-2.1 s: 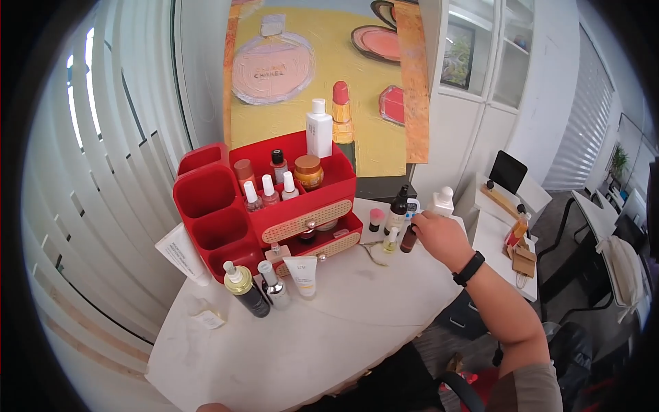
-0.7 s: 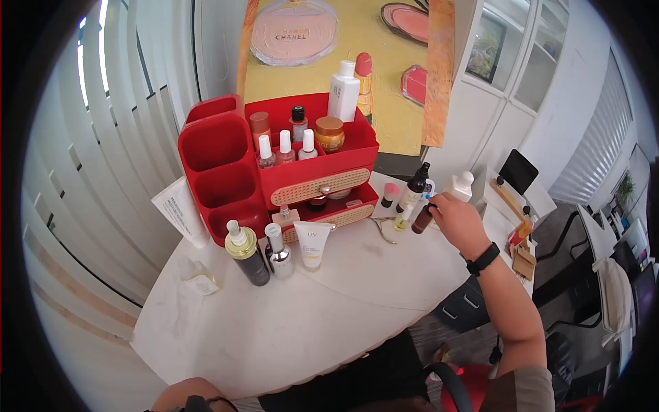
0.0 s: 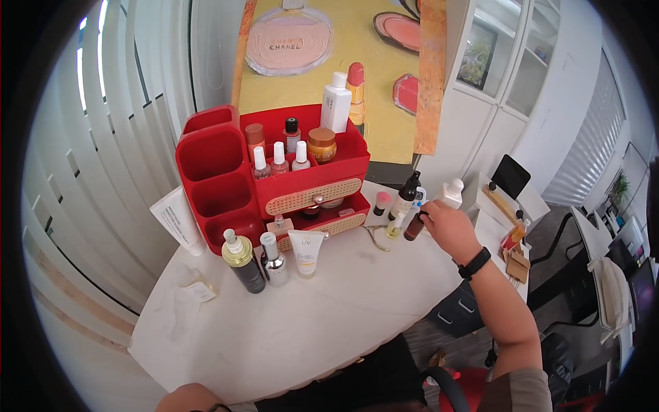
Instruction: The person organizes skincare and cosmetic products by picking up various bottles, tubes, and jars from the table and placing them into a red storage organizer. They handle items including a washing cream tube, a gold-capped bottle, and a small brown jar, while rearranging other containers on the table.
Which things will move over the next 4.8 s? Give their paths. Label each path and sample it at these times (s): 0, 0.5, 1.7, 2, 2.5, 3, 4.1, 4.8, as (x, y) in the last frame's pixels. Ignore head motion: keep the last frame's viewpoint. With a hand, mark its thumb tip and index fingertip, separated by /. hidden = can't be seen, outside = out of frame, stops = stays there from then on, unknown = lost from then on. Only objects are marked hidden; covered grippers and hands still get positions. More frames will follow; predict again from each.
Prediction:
small brown bottle with black cap: (415, 226) (415, 225) (415, 227) (415, 228) (415, 246) (390, 265) (350, 242) (354, 237)
right hand: (425, 217)/(428, 213) (424, 217)/(428, 213) (424, 221)/(429, 214) (425, 225)/(429, 214) (422, 241)/(424, 231) (397, 264)/(402, 251) (351, 240)/(350, 225) (315, 235)/(315, 218)

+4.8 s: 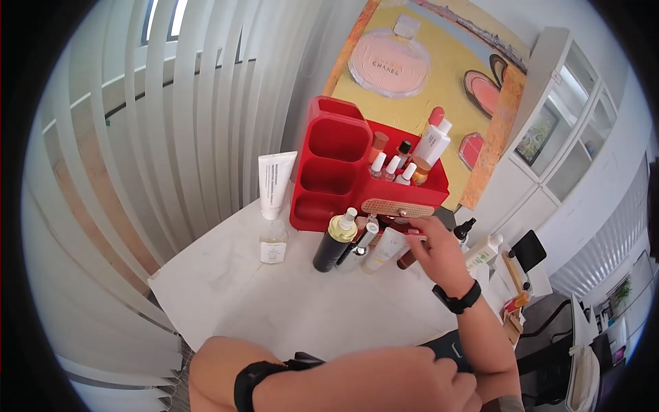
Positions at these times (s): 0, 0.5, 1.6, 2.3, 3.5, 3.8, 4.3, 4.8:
white UV sunscreen tube: (385, 249) (401, 279) (389, 289) (386, 291) (377, 273) (376, 275) (377, 288) (372, 285)
left hand: outside/(427, 406) (407, 322)/(388, 324) (438, 350)/(431, 345) (375, 296)/(371, 294) (386, 299)/(371, 273) (384, 300)/(369, 273) (382, 290)/(371, 276) (376, 286)/(372, 272)
right hand: (411, 238)/(413, 225) (415, 263)/(417, 257) (394, 265)/(398, 266) (394, 260)/(393, 264) (407, 260)/(391, 233) (403, 262)/(384, 242) (397, 260)/(395, 274) (392, 259)/(389, 273)

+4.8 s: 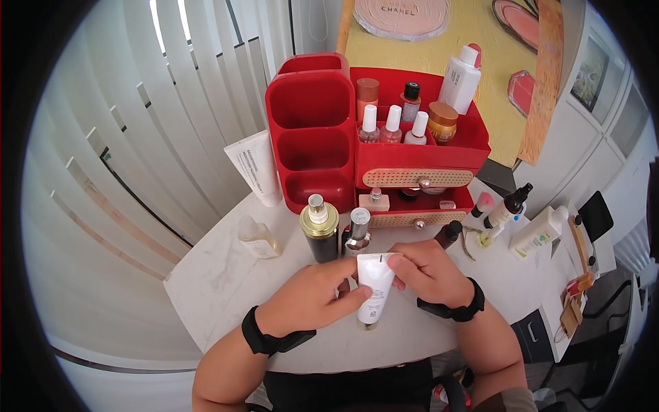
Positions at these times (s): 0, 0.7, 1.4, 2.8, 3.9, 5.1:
left hand: (367, 296)/(369, 274) (369, 296)/(358, 283) (365, 298)/(361, 280) (353, 285)/(359, 251) (367, 289)/(368, 260) (363, 292)/(366, 269)
right hand: (390, 260)/(392, 275) (390, 263)/(397, 264) (389, 286)/(402, 280) (386, 270)/(385, 253) (382, 284)/(373, 244) (418, 366)/(430, 367)

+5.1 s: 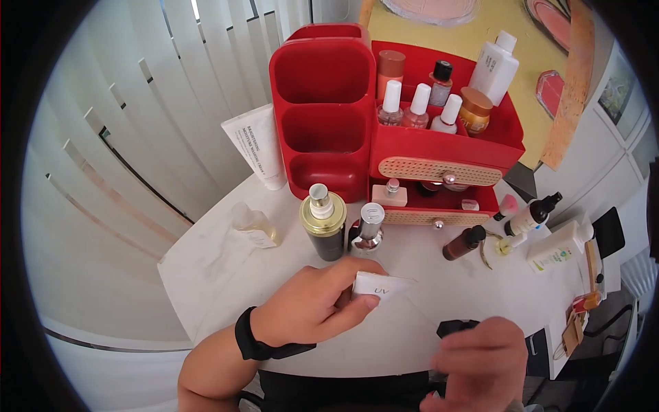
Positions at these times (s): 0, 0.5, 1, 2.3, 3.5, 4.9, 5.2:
white UV sunscreen tube: (376, 291) (378, 294) (379, 294) (379, 297) (375, 316) (380, 322) (382, 324)
left hand: (367, 302)/(373, 277) (365, 306)/(377, 279) (368, 304)/(379, 277) (374, 309)/(379, 281) (368, 302)/(388, 298) (368, 316)/(388, 311) (370, 317)/(388, 313)
right hand: (417, 403)/outside outside outside (417, 306)/(422, 284) (393, 309)/(400, 303) (390, 329)/(420, 324) (392, 329)/(420, 324)

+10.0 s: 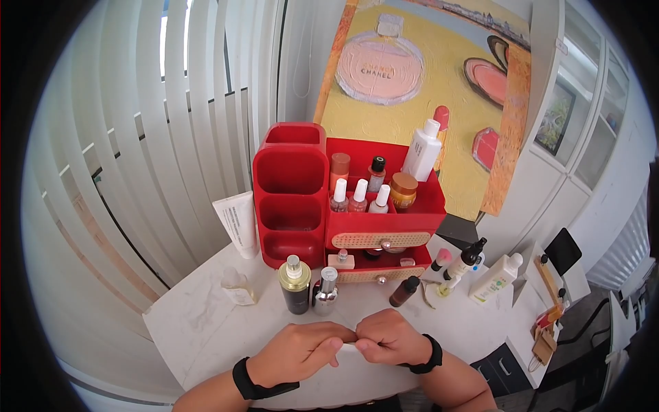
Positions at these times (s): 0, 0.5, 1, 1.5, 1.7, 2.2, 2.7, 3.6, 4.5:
white UV sunscreen tube: (348, 348) (348, 345) (347, 348) (346, 345) (348, 348) (353, 339) (357, 392) (351, 389) (454, 167)
left hand: (339, 340)/(352, 339) (337, 341)/(352, 337) (337, 342)/(352, 339) (334, 342)/(351, 337) (336, 345)/(353, 338) (336, 335)/(349, 328) (338, 344)/(358, 330) (339, 350)/(358, 330) (341, 345)/(337, 345)
right hand: (353, 346)/(376, 344) (356, 342)/(373, 345) (353, 345)/(375, 345) (353, 348)/(374, 345) (353, 349)/(374, 346) (343, 345)/(359, 337) (360, 390)/(348, 384) (356, 380)/(346, 376) (468, 152)/(469, 153)

